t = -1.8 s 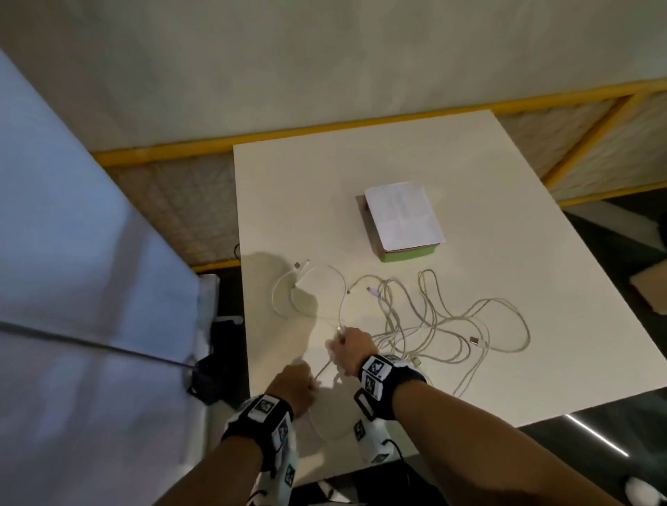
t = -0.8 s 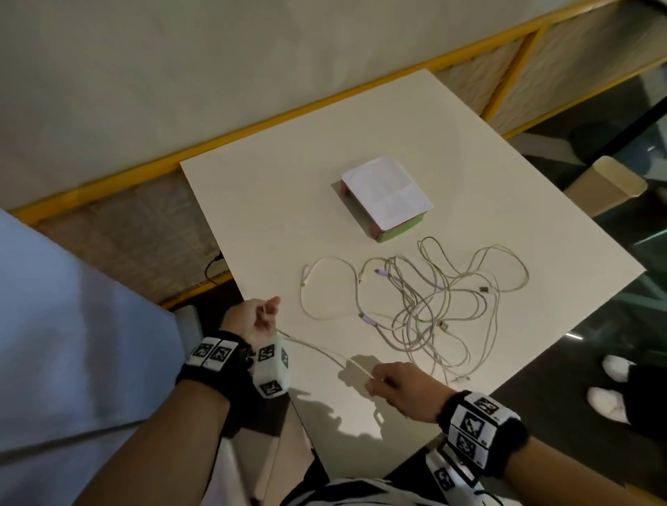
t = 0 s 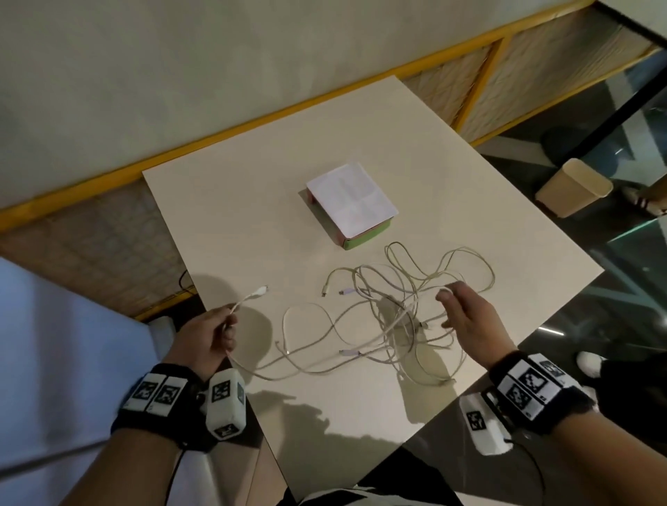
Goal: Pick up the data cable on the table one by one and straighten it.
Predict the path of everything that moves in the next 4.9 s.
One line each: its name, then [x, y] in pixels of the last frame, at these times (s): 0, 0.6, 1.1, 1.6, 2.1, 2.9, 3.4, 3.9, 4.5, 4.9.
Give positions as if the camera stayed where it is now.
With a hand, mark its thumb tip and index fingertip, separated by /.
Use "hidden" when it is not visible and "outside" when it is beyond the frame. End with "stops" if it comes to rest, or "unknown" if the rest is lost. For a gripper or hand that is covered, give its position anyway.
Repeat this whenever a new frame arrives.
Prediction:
white data cable: [323, 367] [343, 293] [366, 287] [326, 256] [347, 301] [315, 324] [307, 319] [309, 308] [268, 293] [272, 291]
lavender data cable: [380, 323] [380, 323] [380, 323] [380, 323] [380, 323] [391, 319] [368, 306] [332, 321] [344, 272] [362, 298]
left hand: [226, 310]/[236, 312] [323, 269]/[341, 272] [283, 278]/[286, 295] [205, 225]/[224, 242] [304, 323]/[284, 301] [271, 286]/[278, 301] [291, 298]/[302, 314] [289, 273]/[298, 303] [214, 259]/[234, 275] [203, 265]/[232, 282]
right hand: [439, 293]/[439, 307] [386, 284]/[386, 289] [460, 303]/[474, 313] [460, 334]/[474, 347] [458, 307]/[451, 304] [375, 370]/[373, 350] [356, 324]/[360, 328] [339, 334]/[347, 332] [450, 262]/[454, 267] [471, 296]/[472, 299]

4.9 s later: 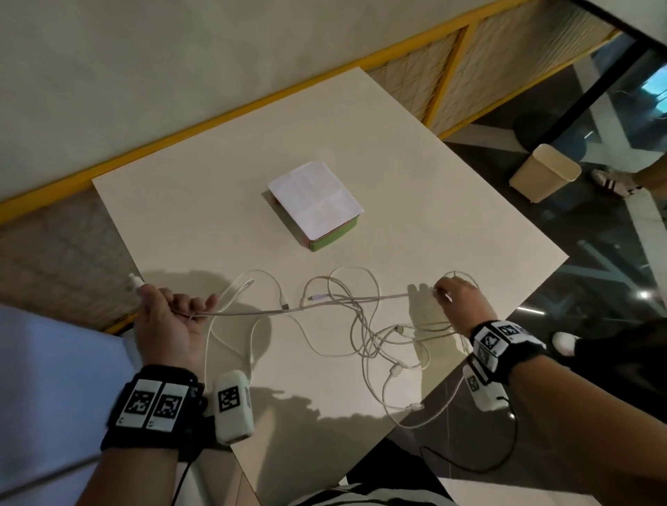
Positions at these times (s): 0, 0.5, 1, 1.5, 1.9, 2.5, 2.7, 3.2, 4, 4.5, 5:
white data cable: [224, 305] [226, 305] [213, 312] [212, 316] [223, 327] [223, 300] [224, 301] [218, 312] [229, 310] stops
lavender data cable: [323, 304] [326, 255] [319, 270] [304, 249] [284, 229] [311, 218] [302, 228] [306, 228] [314, 226] [318, 227] [319, 229]
left hand: [145, 282]/[177, 299] [145, 280]/[174, 298] [108, 289]/[142, 305] [133, 275]/[161, 293] [149, 274]/[175, 290] [143, 273]/[170, 290] [150, 273]/[177, 291] [144, 276]/[170, 292] [148, 280]/[177, 295] [157, 280]/[184, 296] [155, 282]/[182, 298]
right hand: [437, 292]/[438, 295] [405, 225]/[400, 235] [421, 278]/[419, 283] [381, 239]/[380, 242] [339, 256]/[335, 251] [356, 196]/[335, 185] [360, 245]/[356, 232] [399, 299]/[399, 242] [366, 279]/[368, 279] [410, 294]/[395, 288] [378, 285]/[389, 293]

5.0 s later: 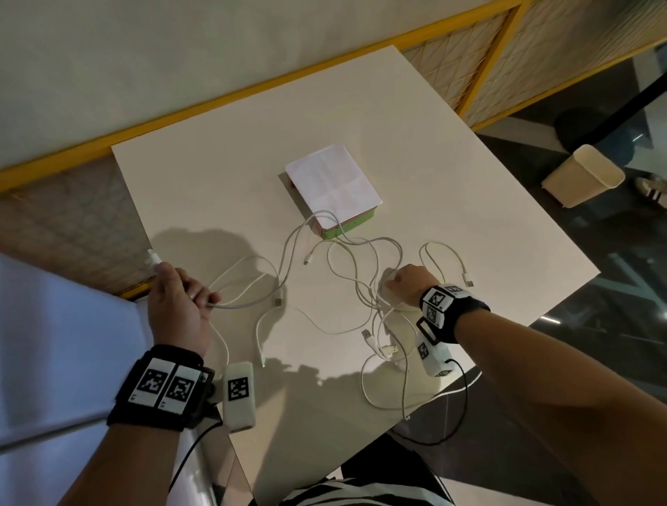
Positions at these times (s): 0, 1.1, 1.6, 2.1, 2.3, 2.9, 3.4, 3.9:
white data cable: [235, 297] [225, 294] [195, 296] [230, 282] [244, 277] [258, 229] [295, 293] [294, 264]
lavender data cable: [333, 219] [361, 234] [308, 318] [260, 274] [261, 275] [274, 283] [289, 243] [294, 260]
left hand: [161, 259]/[187, 278] [139, 254]/[166, 276] [72, 239]/[106, 259] [178, 227]/[205, 249] [153, 233]/[179, 253] [172, 256]/[189, 262] [308, 247]/[312, 233] [256, 268]/[248, 276]
right hand: [389, 282]/[400, 292] [506, 151]/[491, 158] [452, 306]/[448, 315] [293, 300]/[306, 241] [270, 275]/[274, 281] [319, 230]/[332, 250] [292, 235]/[314, 244] [335, 274]/[348, 286]

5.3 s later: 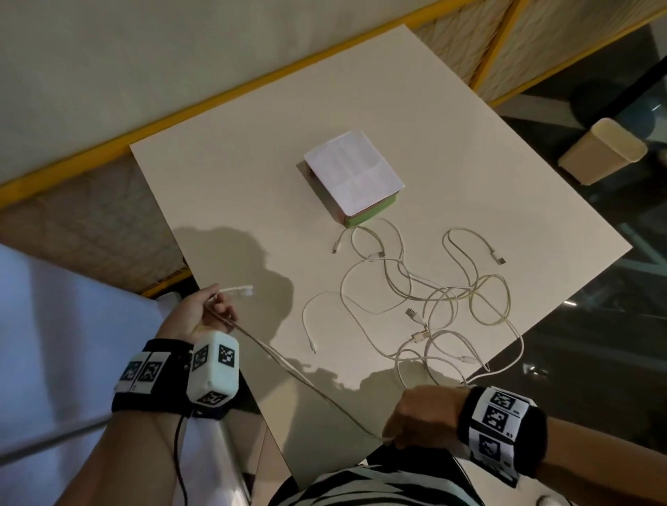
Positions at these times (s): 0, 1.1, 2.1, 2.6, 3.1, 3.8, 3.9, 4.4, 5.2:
white data cable: [292, 370] [304, 408] [301, 368] [315, 377] [332, 381] [317, 378] [327, 380] [340, 395] [318, 371]
lavender data cable: [297, 376] [308, 334] [331, 312] [346, 302] [351, 301] [345, 311] [345, 314] [330, 349] [333, 371]
thin white data cable: [339, 295] [304, 258] [314, 242] [326, 263] [345, 275] [333, 274] [331, 291] [308, 304] [329, 304]
beige data cable: [471, 284] [471, 284] [471, 284] [471, 284] [444, 223] [426, 210] [415, 241] [276, 292] [332, 244]
left hand: [219, 284]/[219, 297] [224, 292]/[232, 293] [191, 270]/[199, 279] [189, 273]/[202, 278] [213, 277]/[227, 283] [221, 265]/[233, 270] [229, 254]/[245, 261] [235, 252]/[247, 266] [189, 244]/[210, 258]
right hand: [397, 440]/[385, 439] [315, 261]/[313, 258] [410, 206]/[404, 204] [416, 279]/[382, 257] [418, 208]/[426, 212] [404, 185]/[405, 183] [366, 216]/[367, 211] [298, 284]/[297, 279] [430, 280]/[425, 274]

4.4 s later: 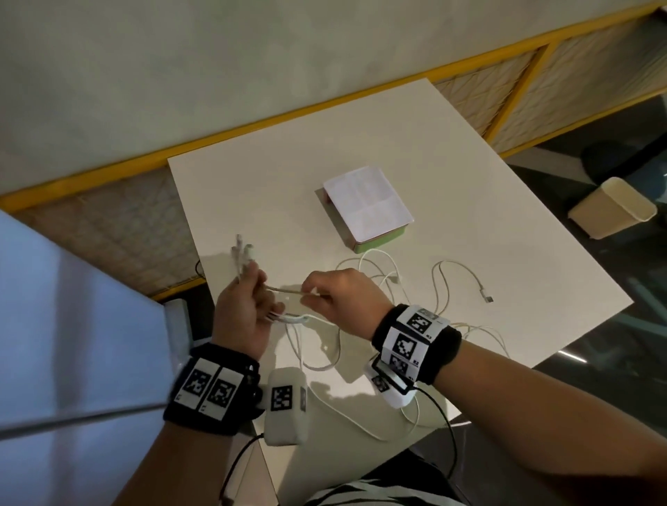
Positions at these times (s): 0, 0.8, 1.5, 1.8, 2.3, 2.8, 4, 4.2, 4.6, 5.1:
white data cable: [333, 409] [314, 384] [309, 377] [308, 377] [295, 367] [291, 367] [273, 381] [273, 380] [273, 381] [296, 402]
lavender data cable: [328, 363] [329, 386] [334, 382] [335, 383] [334, 386] [336, 389] [328, 379] [330, 379] [328, 379] [337, 386]
thin white data cable: [313, 318] [333, 321] [325, 310] [325, 311] [311, 308] [311, 306] [293, 301] [293, 302] [293, 305] [302, 304]
beige data cable: [292, 292] [339, 263] [325, 251] [325, 251] [325, 267] [336, 278] [298, 270] [294, 262] [292, 261] [310, 270]
cream USB cable: [443, 287] [443, 287] [371, 303] [376, 295] [399, 279] [400, 267] [361, 291] [361, 289] [382, 298] [405, 257]
left hand: [252, 261]/[262, 276] [211, 250]/[230, 264] [204, 247]/[218, 261] [202, 248]/[216, 261] [176, 242]/[190, 255] [154, 240]/[171, 254] [158, 244]/[173, 255] [162, 242]/[178, 251] [164, 239]/[182, 249] [199, 226]/[217, 236]
right hand: [306, 297]/[305, 293] [431, 310]/[426, 305] [378, 283]/[371, 280] [392, 291]/[384, 286] [386, 326]/[384, 331] [440, 288]/[439, 299] [392, 287]/[380, 265] [394, 292]/[389, 273] [449, 283]/[437, 275] [477, 232]/[458, 218]

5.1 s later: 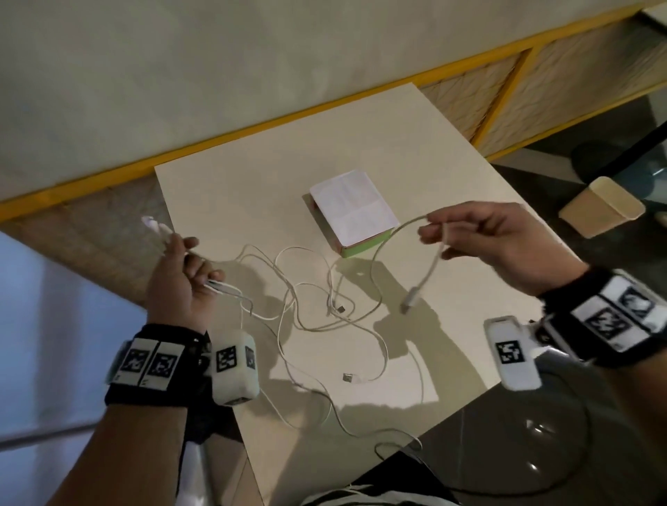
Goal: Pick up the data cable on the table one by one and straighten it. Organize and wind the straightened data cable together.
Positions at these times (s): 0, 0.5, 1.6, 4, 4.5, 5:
white data cable: [276, 409] [319, 417] [272, 386] hidden hidden hidden
lavender data cable: [318, 391] [340, 423] [327, 380] hidden hidden hidden
thin white data cable: [283, 310] [281, 329] [302, 299] hidden hidden hidden
beige data cable: [281, 276] [286, 292] [283, 252] hidden hidden hidden
cream USB cable: [377, 261] [332, 253] [330, 261] hidden hidden hidden
left hand: [177, 233]/[194, 243] [252, 250]/[262, 266] [158, 197]/[173, 209] unknown
right hand: [448, 234]/[430, 221] [341, 250]/[348, 261] [410, 276]/[419, 295] unknown

